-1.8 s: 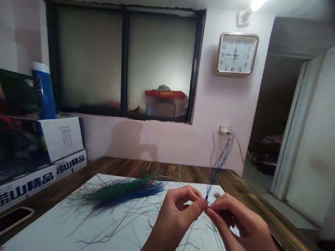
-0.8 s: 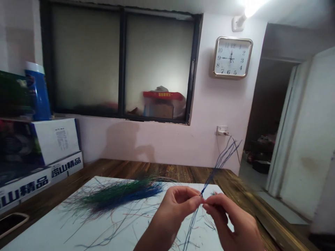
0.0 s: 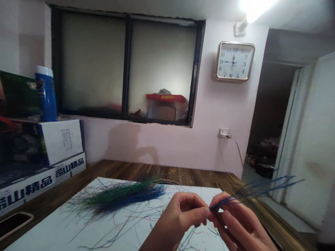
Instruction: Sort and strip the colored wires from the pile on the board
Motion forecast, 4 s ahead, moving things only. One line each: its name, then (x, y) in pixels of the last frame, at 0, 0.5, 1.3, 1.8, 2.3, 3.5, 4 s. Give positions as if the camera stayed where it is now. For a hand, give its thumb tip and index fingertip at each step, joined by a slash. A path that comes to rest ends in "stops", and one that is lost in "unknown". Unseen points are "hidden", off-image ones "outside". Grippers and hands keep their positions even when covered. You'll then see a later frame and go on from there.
small bunch of blue wires: (222, 202) (218, 191) (215, 193) (216, 193) (216, 191) (226, 203) (235, 207)
left hand: (212, 216)/(208, 216) (210, 211)/(210, 224) (211, 207)/(207, 215) (216, 212)/(208, 218) (213, 205)/(211, 213) (216, 205)/(216, 219) (222, 223)/(227, 247)

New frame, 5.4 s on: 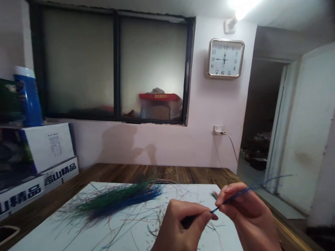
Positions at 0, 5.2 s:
small bunch of blue wires: (229, 199) (253, 247)

